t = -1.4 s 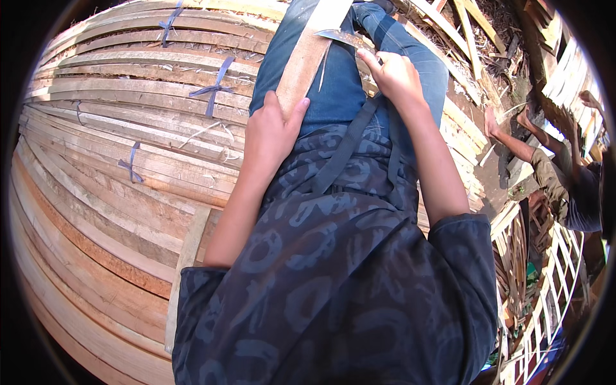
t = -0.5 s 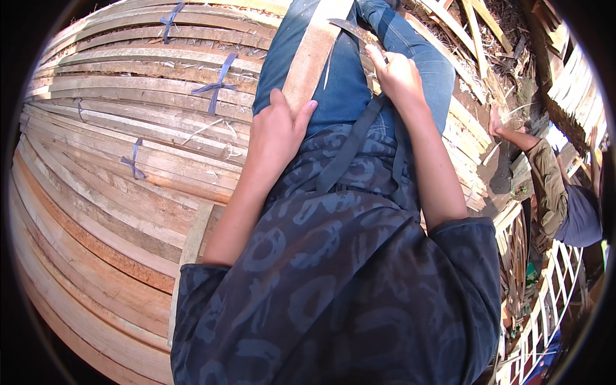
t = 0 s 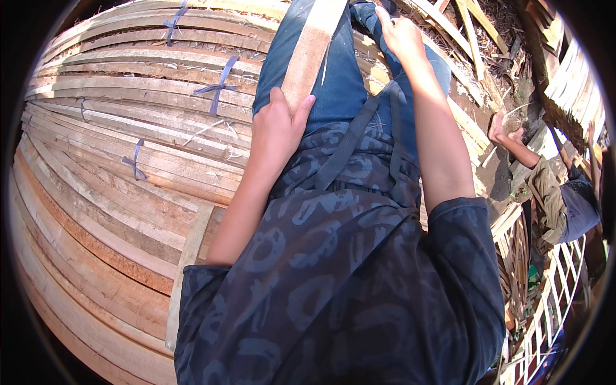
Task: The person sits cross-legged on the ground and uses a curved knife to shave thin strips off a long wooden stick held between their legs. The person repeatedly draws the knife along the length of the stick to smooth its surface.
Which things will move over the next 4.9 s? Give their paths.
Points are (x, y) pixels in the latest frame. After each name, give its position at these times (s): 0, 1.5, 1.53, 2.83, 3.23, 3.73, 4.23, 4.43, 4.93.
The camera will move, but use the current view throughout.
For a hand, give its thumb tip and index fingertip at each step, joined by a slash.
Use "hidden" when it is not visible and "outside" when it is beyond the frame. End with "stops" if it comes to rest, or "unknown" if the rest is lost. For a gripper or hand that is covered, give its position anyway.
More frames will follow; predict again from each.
long wooden slat: (307, 56) (307, 55) (307, 53) (308, 57) (308, 55) (309, 53) (304, 55) (302, 56) (289, 73)
curved knife: (378, 5) (361, 24) (359, 20) (373, 5) (373, 7) (369, 7) (365, 8) (368, 6) (355, 28)
left hand: (312, 98)/(283, 108) (314, 89)/(284, 97) (313, 87)/(283, 95) (314, 93)/(285, 101) (312, 92)/(286, 101) (313, 96)/(284, 105) (307, 112)/(288, 100) (303, 121)/(285, 107) (268, 146)/(260, 120)
right hand: (377, 12)/(389, 35) (363, 36)/(374, 44) (361, 32)/(371, 43) (374, 14)/(383, 10) (376, 12)/(389, 26) (392, 3)/outside (368, 19)/(387, 38) (380, 17)/(382, 9) (358, 37)/(382, 44)

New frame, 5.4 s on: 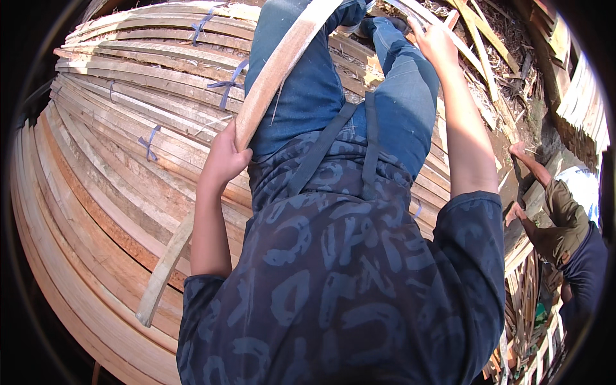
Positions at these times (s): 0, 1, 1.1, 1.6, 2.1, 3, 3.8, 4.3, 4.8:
long wooden slat: (275, 71) (307, 59) (314, 56) (309, 53) (308, 54) (312, 52) (314, 56) (316, 51) (311, 56)
curved knife: (408, 14) (353, 55) (344, 57) (333, 43) (370, 49) (379, 13) (405, 15) (326, 62) (334, 43)
left hand: (247, 147)/(246, 120) (271, 113)/(273, 127) (277, 112)/(281, 123) (287, 107)/(285, 114) (290, 103)/(288, 110) (293, 101)/(285, 109) (295, 99)/(286, 105) (294, 96)/(291, 99) (296, 95)/(292, 101)
right hand: (411, 20)/(426, 32) (358, 68)/(367, 84) (346, 68)/(358, 86) (342, 48)/(361, 62) (376, 57)/(391, 82) (375, 25)/(392, 43) (401, 21)/(407, 41) (329, 66)/(355, 79) (330, 58)/(356, 65)

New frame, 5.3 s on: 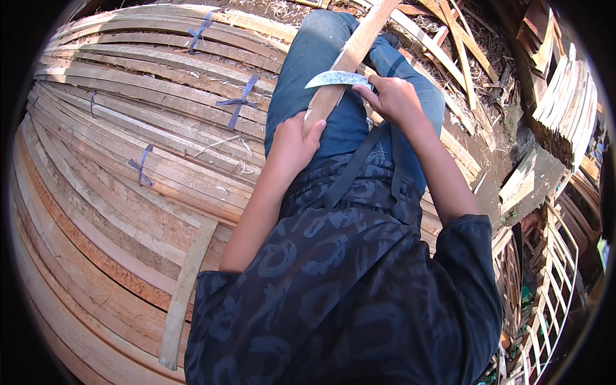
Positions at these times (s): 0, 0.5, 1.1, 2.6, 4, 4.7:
long wooden slat: (336, 79) (338, 79) (338, 79) (331, 88) (341, 61) (348, 62)
curved knife: (351, 79) (370, 49) (362, 61) (389, 56) (377, 34) (405, 63)
left hand: (320, 119)/(313, 124) (322, 122)/(314, 123) (321, 123)/(308, 126) (293, 153)/(283, 154) (280, 153)/(275, 154) (273, 158)/(263, 158)
right hand: (356, 84)/(376, 86) (378, 62)/(392, 75) (367, 73)/(382, 88) (395, 68)/(403, 87) (381, 40)/(394, 54) (408, 69)/(402, 87)

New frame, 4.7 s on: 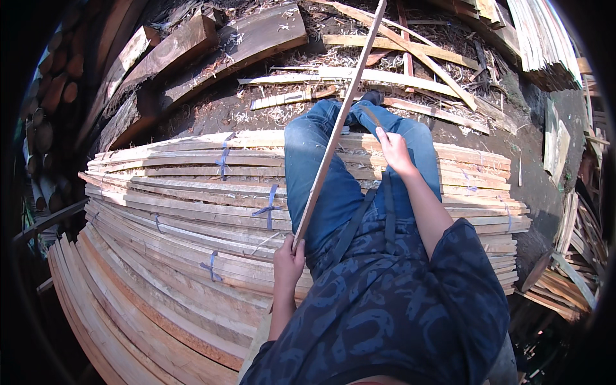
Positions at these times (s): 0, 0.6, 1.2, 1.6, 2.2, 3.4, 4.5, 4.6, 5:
long wooden slat: (330, 149) (325, 154) (320, 164) (322, 164) (320, 163) (317, 176) (315, 184) stops
curved knife: (375, 122) (369, 127) (349, 156) (344, 160) (349, 136) (351, 121) (374, 138) (367, 142) (342, 165)
left hand: (303, 242)/(297, 244) (299, 233)/(299, 241) (307, 231)/(311, 244) (311, 230)/(313, 241) (314, 219)/(314, 227) (315, 208)/(313, 220) (314, 206)/(314, 220) (315, 203)/(313, 219) (315, 193)/(315, 209)
right hand: (378, 127)/(385, 143) (369, 134)/(378, 151) (351, 164)/(370, 164) (345, 168)/(365, 165) (348, 144)/(368, 141) (350, 130)/(369, 128) (378, 147)/(391, 159) (368, 152)/(384, 162) (342, 173)/(365, 172)

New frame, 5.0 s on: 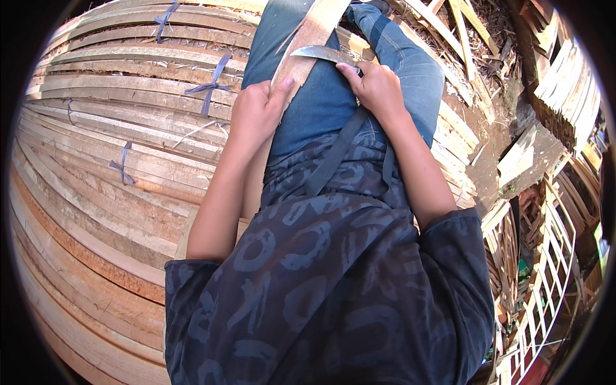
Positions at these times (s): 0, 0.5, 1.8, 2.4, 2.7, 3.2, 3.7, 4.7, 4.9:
long wooden slat: (295, 69) (291, 66) (290, 71) (288, 61) (292, 57) stops
curved knife: (337, 57) (339, 43) (351, 56) (368, 35) (368, 47) (377, 47) (385, 41) (374, 61) (378, 48)
left hand: (290, 80)/(278, 102) (287, 77)/(286, 95) (290, 105)/(286, 103) (271, 92)/(263, 116) (265, 78)/(255, 108) (264, 77)/(255, 108) stops
right hand: (336, 67)/(360, 77) (336, 53)/(361, 53) (365, 81)/(370, 67) (378, 59)/(375, 51) (381, 67)/(376, 64) (389, 67)/(385, 63) (396, 63)/(391, 60) (393, 77)/(389, 75) (389, 74)/(385, 70)

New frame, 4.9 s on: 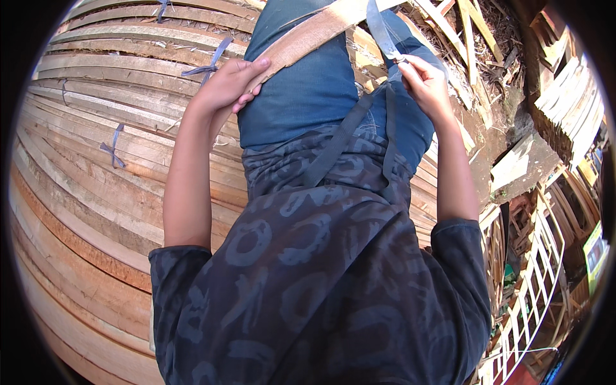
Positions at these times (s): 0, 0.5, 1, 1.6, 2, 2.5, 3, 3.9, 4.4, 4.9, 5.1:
long wooden slat: (298, 43) (297, 42) (296, 45) (286, 68) (284, 65) (287, 64) (287, 67) (295, 65) (297, 58) (301, 58) (303, 58)
curved knife: (385, 42) (363, 65) (398, 52) (337, 62) (344, 56) (372, 35) (333, 57) (329, 54) (361, 12) (359, 11) (369, 27)
left hand: (270, 59)/(255, 90) (268, 59)/(252, 90) (267, 68)/(258, 92) (266, 75)/(276, 107) (268, 73)/(275, 104) (273, 72)/(279, 104) (276, 72)/(282, 103) (289, 87)/(282, 96) (288, 84)/(287, 91) (289, 85)/(284, 93) (290, 90)/(280, 93)
right hand: (394, 69)/(391, 65) (384, 83)/(384, 77) (397, 79)/(395, 73) (347, 85)/(356, 80) (350, 69)/(369, 76) (371, 56)/(386, 67) (339, 72)/(363, 78) (333, 69)/(360, 80) (363, 28)/(383, 41) (363, 28)/(382, 45) (365, 41)/(379, 54)

